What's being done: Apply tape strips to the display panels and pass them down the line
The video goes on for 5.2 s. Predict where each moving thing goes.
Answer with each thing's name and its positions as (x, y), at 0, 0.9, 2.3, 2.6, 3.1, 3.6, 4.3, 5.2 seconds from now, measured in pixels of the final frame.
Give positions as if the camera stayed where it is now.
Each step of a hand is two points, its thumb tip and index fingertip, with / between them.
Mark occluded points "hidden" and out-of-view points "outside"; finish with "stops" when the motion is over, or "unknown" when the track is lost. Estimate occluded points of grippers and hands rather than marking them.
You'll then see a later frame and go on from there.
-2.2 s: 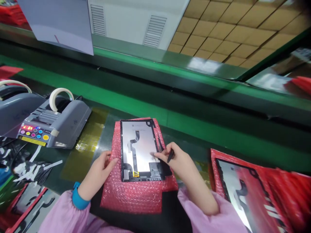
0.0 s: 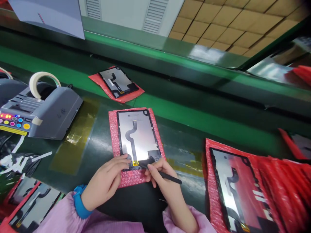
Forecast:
black tweezers: (164, 175) (167, 174) (158, 147) (146, 131) (139, 131) (167, 131) (200, 176) (215, 171)
display panel on red bubble wrap: (138, 137) (138, 137) (138, 137) (138, 137) (138, 137) (139, 140) (131, 133) (128, 77)
white tape strip: (18, 144) (18, 144) (133, 156) (130, 137) (127, 144) (127, 137) (122, 127) hidden
left hand: (118, 172)/(131, 169) (126, 171)/(139, 165) (135, 175)/(142, 161) (122, 164)/(128, 169) (119, 155)/(129, 147) (118, 144)/(114, 146) (116, 123)/(113, 115) (122, 71)/(114, 66)
right hand: (149, 164)/(152, 173) (152, 163)/(155, 171) (134, 150)/(153, 149) (129, 135)/(144, 132) (123, 135)/(137, 131) (157, 127)/(167, 129) (189, 164)/(197, 171) (206, 161)/(204, 163)

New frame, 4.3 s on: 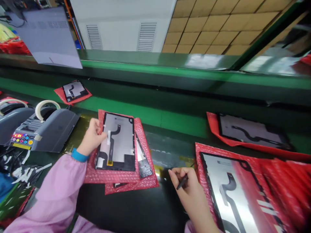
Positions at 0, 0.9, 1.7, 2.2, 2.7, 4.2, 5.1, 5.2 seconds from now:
black tweezers: (182, 182) (202, 178) (155, 192) (149, 191) (148, 189) (132, 161) (124, 144) (122, 139)
display panel on red bubble wrap: (117, 142) (118, 94) (57, 86) stops
white tape strip: hidden hidden (30, 155) (30, 155) (30, 155) (115, 173) (118, 159) (117, 156)
left hand: (104, 134)/(100, 128) (112, 90)/(104, 88) (109, 183)/(119, 176) (113, 186)/(122, 177) (120, 189)/(126, 181) (118, 192)/(129, 176) (119, 171)/(121, 161) (118, 171)/(121, 161)
right hand: (170, 170)/(181, 177) (192, 166)/(194, 170) (144, 184)/(146, 190) (139, 184)/(142, 189) (137, 183)/(140, 187) (116, 170)/(131, 164) (113, 152)/(122, 146) (113, 144)/(122, 139)

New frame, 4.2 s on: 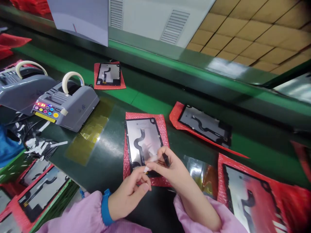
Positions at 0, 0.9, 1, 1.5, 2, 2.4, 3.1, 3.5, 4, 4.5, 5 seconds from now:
black tweezers: (166, 159) (147, 137) (145, 132) (195, 122) (191, 104) (253, 82) (206, 184) (207, 196) (208, 198) (167, 210) (163, 213)
display panel on red bubble wrap: (144, 144) (144, 144) (144, 144) (147, 141) (150, 125) (160, 76) stops
display panel on red bubble wrap: (205, 126) (205, 126) (205, 126) (185, 110) (183, 97) (216, 78) (141, 157) (147, 162) stops
white tape strip: (148, 167) (136, 150) (134, 147) (135, 140) (135, 140) hidden hidden hidden hidden hidden hidden
left hand: (148, 187)/(155, 172) (136, 164)/(139, 154) (135, 163)/(139, 153) (141, 173)/(150, 156) (146, 155)/(152, 140) (191, 106)/(183, 96) (126, 153)/(124, 137) (113, 170)/(118, 159) (128, 187)/(143, 178) (134, 190)/(141, 174) (134, 191)/(140, 176)
right hand: (148, 165)/(161, 161) (132, 143)/(144, 138) (133, 134)/(145, 131) (175, 129)/(176, 125) (184, 110)/(185, 105) (220, 92)/(230, 87) (213, 181)/(198, 176) (197, 183)/(197, 186) (197, 183)/(195, 188) (155, 197)/(157, 207) (151, 198)/(153, 207)

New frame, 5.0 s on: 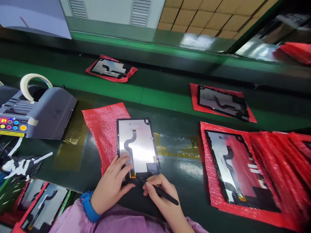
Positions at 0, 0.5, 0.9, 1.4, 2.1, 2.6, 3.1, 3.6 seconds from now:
black tweezers: (160, 192) (160, 194) (163, 191) (160, 196) (162, 196) (156, 173) (143, 140) (148, 126)
white tape strip: hidden hidden (16, 146) (16, 146) (18, 144) (124, 173) (127, 150) (126, 146)
left hand: (132, 182)/(134, 166) (131, 182)/(133, 166) (128, 188)/(135, 187) (75, 159)/(77, 152) (9, 143)/(30, 144) (121, 191)/(129, 180) (124, 173)/(133, 168) (130, 173)/(130, 157)
right hand: (147, 183)/(151, 190) (146, 183)/(150, 192) (151, 181)/(155, 187) (146, 193)/(140, 187) (154, 184)/(148, 188) (137, 179)/(148, 177) (128, 144)/(141, 141) (137, 126)/(147, 125)

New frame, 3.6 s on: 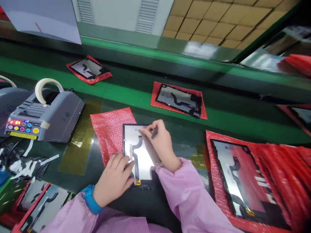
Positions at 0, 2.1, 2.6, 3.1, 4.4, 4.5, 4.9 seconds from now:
black tweezers: (155, 132) (209, 184) (207, 183) (207, 186) (150, 193) stops
white tape strip: (29, 148) (29, 148) (29, 148) (30, 144) (109, 171) (113, 173) (117, 174)
right hand: (143, 131)/(153, 131) (193, 169)/(195, 176) (192, 171)/(193, 176) (190, 174)/(194, 181) (134, 183)/(138, 190) stops

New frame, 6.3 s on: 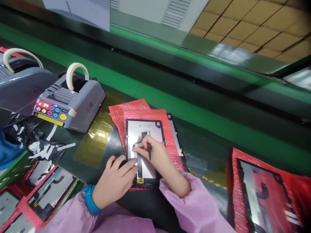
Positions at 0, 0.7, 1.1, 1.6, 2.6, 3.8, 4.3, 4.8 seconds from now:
black tweezers: (149, 149) (199, 146) (239, 205) outside hidden hidden hidden hidden
display panel on red bubble wrap: (144, 153) (146, 152) (170, 131) (232, 99) (185, 99) stops
white tape strip: (52, 133) (52, 133) (52, 133) (52, 133) (52, 133) (52, 133) (44, 138) (228, 212)
left hand: (130, 174)/(137, 169) (125, 154)/(125, 143) (173, 126)/(170, 118) outside/(308, 111) outside outside (46, 137)/(59, 143) outside/(198, 202)
right hand: (133, 148)/(147, 150) (189, 139)/(196, 144) (229, 191)/(230, 196) outside outside unknown

